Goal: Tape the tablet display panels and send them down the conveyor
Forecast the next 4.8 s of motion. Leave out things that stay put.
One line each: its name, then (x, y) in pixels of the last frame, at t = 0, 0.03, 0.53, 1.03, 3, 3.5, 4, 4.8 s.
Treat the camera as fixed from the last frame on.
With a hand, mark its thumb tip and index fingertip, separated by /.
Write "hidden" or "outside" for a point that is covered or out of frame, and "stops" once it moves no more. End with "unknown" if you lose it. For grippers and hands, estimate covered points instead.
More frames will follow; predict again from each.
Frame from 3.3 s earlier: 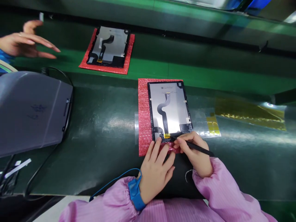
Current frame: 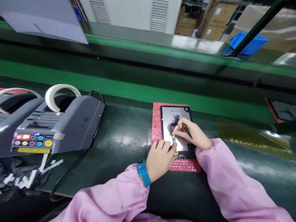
tablet display panel on red bubble wrap: (283, 111) (283, 111) (283, 111) (283, 111) (246, 92) (225, 96) (185, 129) (181, 137)
black tweezers: (187, 130) (186, 130) (182, 127) (181, 124) (240, 101) outside (273, 152) (241, 158)
white tape strip: (173, 138) (173, 138) (170, 132) (170, 132) hidden hidden hidden hidden
left hand: (176, 157)/(177, 144) (176, 156)/(177, 144) (176, 155)/(176, 145) (175, 156)/(177, 145) (170, 153)/(175, 140) (208, 136)/(248, 126) (175, 134)/(173, 124) (172, 164)/(178, 146)
right hand: (171, 132)/(182, 130) (171, 132)/(181, 129) (168, 128)/(178, 127) (166, 127)/(177, 121) (240, 100)/(243, 99) outside (258, 137)/(232, 133) (224, 147)/(228, 152)

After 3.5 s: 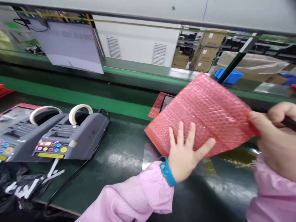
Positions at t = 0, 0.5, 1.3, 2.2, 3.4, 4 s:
tablet display panel on red bubble wrap: (201, 117) (176, 144) (175, 154) stops
black tweezers: (284, 121) (249, 166) (231, 176) (231, 173) (199, 190) (196, 190)
small yellow tape piece: hidden hidden hidden (211, 162) (173, 172) (173, 171)
left hand: (195, 150)/(214, 139) (167, 147)/(167, 139) (167, 181)/(172, 161) (168, 183)/(172, 162) (167, 183)/(171, 173) (168, 184)/(171, 174)
right hand: (248, 114)/(271, 126) (234, 151)/(218, 149) (214, 164)/(220, 170) (213, 162)/(219, 168) (185, 178)/(189, 187) (181, 178)/(184, 185)

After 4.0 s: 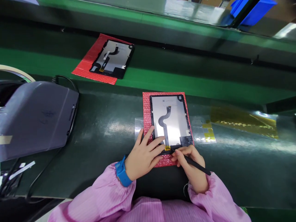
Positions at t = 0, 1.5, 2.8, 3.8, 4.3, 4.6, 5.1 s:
tablet display panel on red bubble wrap: (169, 125) (169, 125) (169, 125) (170, 127) (174, 112) (178, 66) (170, 71)
black tweezers: (192, 162) hidden (173, 120) (189, 106) (204, 96) (208, 58) (232, 115)
white tape strip: hidden (2, 173) (157, 129) hidden hidden hidden hidden
left hand: (161, 157)/(165, 147) outside/(10, 166) (154, 143)/(161, 132) (162, 145)/(161, 129) (162, 147)/(161, 128) (162, 148)/(160, 129) (168, 155)/(174, 145)

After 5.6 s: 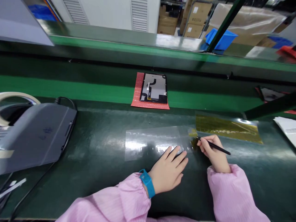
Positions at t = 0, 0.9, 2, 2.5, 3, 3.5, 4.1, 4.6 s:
black tweezers: (214, 146) (215, 145) hidden (178, 165) (175, 160) (173, 160) (174, 156) (173, 156)
white tape strip: outside outside outside (131, 128) (149, 130) stops
small yellow tape piece: (194, 136) (193, 135) hidden (155, 151) (154, 146) (152, 147) (150, 149) (150, 151)
left hand: (184, 175)/(187, 160) (184, 176)/(189, 161) outside/(5, 197) (137, 153)/(133, 134) (153, 148)/(148, 137) (153, 151)/(149, 136) (149, 155)/(146, 135) (150, 156)/(147, 136)

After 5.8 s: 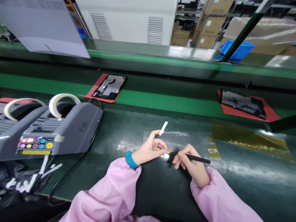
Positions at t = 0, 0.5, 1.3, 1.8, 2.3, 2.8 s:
tablet display panel on red bubble wrap: (244, 104) (238, 102) (214, 94) (157, 133) (159, 130) (161, 126)
black tweezers: (192, 157) (230, 113) (224, 100) (158, 142) (193, 144) (179, 144)
white tape strip: (163, 128) (161, 126) (149, 118) (129, 120) (137, 118) hidden
small yellow tape piece: (170, 150) hidden hidden (161, 119) (173, 133) (160, 143)
left hand: (169, 153)/(163, 135) (166, 148)/(161, 133) (165, 143)/(153, 121) (152, 133)/(135, 119) (152, 135)/(140, 120) (153, 144)/(158, 131)
right hand: (179, 152)/(182, 157) (226, 112)/(222, 111) (216, 104)/(221, 102) (156, 138)/(157, 138) (182, 136)/(178, 136) (172, 141)/(177, 146)

